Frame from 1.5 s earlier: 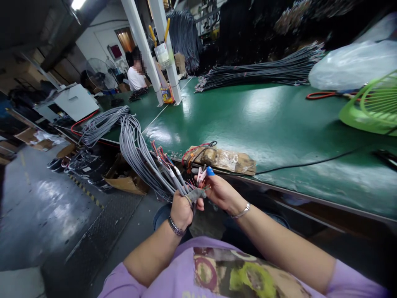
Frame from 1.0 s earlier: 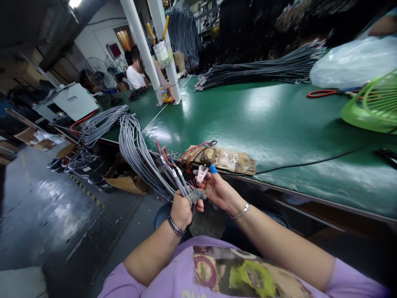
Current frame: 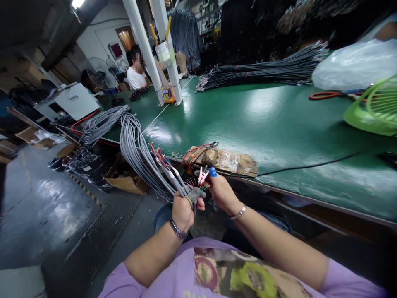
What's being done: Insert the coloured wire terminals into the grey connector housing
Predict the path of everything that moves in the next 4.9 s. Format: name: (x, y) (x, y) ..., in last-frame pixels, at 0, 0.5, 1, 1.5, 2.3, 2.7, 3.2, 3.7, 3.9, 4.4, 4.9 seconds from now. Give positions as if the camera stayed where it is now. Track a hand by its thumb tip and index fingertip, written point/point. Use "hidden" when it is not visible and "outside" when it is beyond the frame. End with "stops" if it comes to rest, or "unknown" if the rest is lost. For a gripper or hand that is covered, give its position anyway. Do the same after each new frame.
left hand: (200, 187)/(201, 194) (201, 188)/(201, 196) (199, 190)/(199, 197) (199, 187)/(200, 195) (211, 206)/(207, 212) (201, 197)/(203, 204) (198, 194)/(200, 199) (205, 189)/(205, 195) (204, 190)/(204, 195) (196, 186)/(198, 192) (199, 185)/(199, 193)
right hand: (211, 168)/(201, 180) (209, 166)/(202, 174) (206, 170)/(201, 176) (205, 170)/(200, 173) (197, 198)/(201, 202) (203, 194)/(205, 198) (210, 179)/(211, 187) unknown

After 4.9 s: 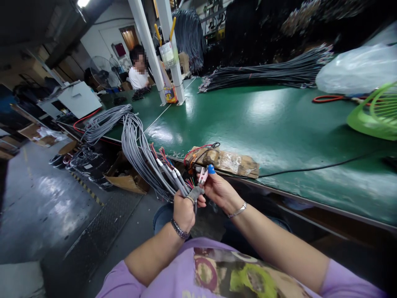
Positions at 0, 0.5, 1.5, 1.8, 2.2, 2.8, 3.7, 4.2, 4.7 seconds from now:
bundle of grey cables with coloured wire ends: (137, 151) (136, 151) (129, 163) (130, 162) (130, 160) (133, 156) stops
left hand: (200, 185)/(200, 193) (197, 192)/(200, 196) (189, 217)/(196, 215) (185, 209)/(191, 204) (188, 202)/(190, 206) (191, 203)/(194, 216) (192, 199)/(191, 207) (199, 205)/(196, 215) (198, 206)/(195, 218)

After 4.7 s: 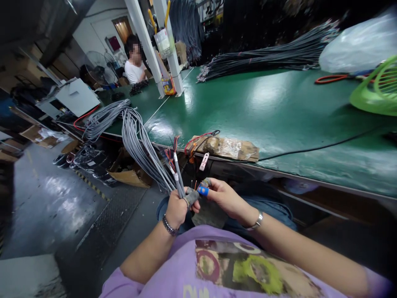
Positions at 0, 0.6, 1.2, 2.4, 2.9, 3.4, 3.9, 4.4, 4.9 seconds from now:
left hand: (199, 191)/(197, 203) (198, 190)/(196, 201) (195, 189)/(195, 198) (207, 175)/(206, 183) (207, 178)/(206, 185) (206, 180)/(206, 190) (205, 176)/(204, 185) (205, 180)/(204, 189) (201, 176)/(202, 183)
right hand: (198, 191)/(203, 192) (197, 189)/(201, 192) (197, 187)/(202, 191) (213, 153)/(203, 165) (211, 151)/(202, 161) (207, 158)/(203, 164) (210, 152)/(201, 162) (210, 154)/(202, 162) (213, 156)/(202, 165)

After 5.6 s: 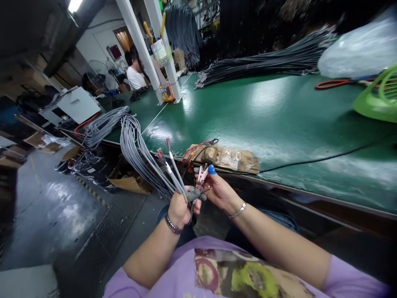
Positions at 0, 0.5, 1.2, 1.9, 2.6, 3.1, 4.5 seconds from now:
right hand: (208, 164)/(200, 172) (207, 169)/(200, 174) (206, 169)/(201, 175) (207, 167)/(201, 175) (209, 168)/(202, 177) (208, 166)/(202, 174) (204, 186)/(201, 189)

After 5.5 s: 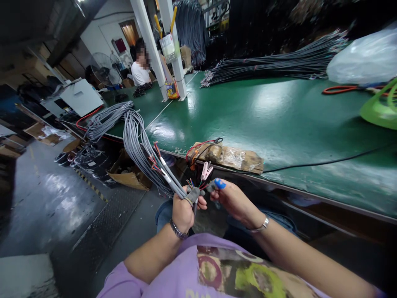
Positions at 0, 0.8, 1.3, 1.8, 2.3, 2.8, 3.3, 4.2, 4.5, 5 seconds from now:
left hand: (198, 187)/(200, 194) (208, 195)/(206, 205) (199, 189)/(200, 196) (201, 192)/(201, 200) (204, 195)/(204, 203) (204, 193)/(203, 200) (200, 191)/(201, 197) (205, 185)/(204, 193) (204, 188)/(203, 196) (203, 184)/(203, 193)
right hand: (214, 181)/(212, 189) (204, 191)/(207, 193) (206, 191)/(208, 195) (206, 187)/(205, 189) (203, 188)/(204, 190) (204, 189)/(207, 191) (212, 178)/(210, 185) (212, 162)/(204, 172) (215, 163)/(204, 173) (211, 166)/(204, 172)

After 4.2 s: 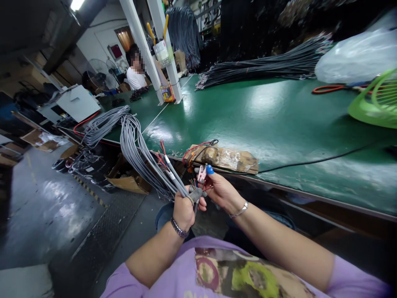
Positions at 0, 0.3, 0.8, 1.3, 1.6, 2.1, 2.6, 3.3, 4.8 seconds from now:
right hand: (208, 164)/(200, 174) (211, 165)/(200, 175) (206, 168)/(200, 175) (206, 168)/(202, 175) (206, 168)/(202, 176) (207, 166)/(201, 173) (205, 168)/(202, 172) (201, 179)/(200, 185) (205, 183)/(206, 189)

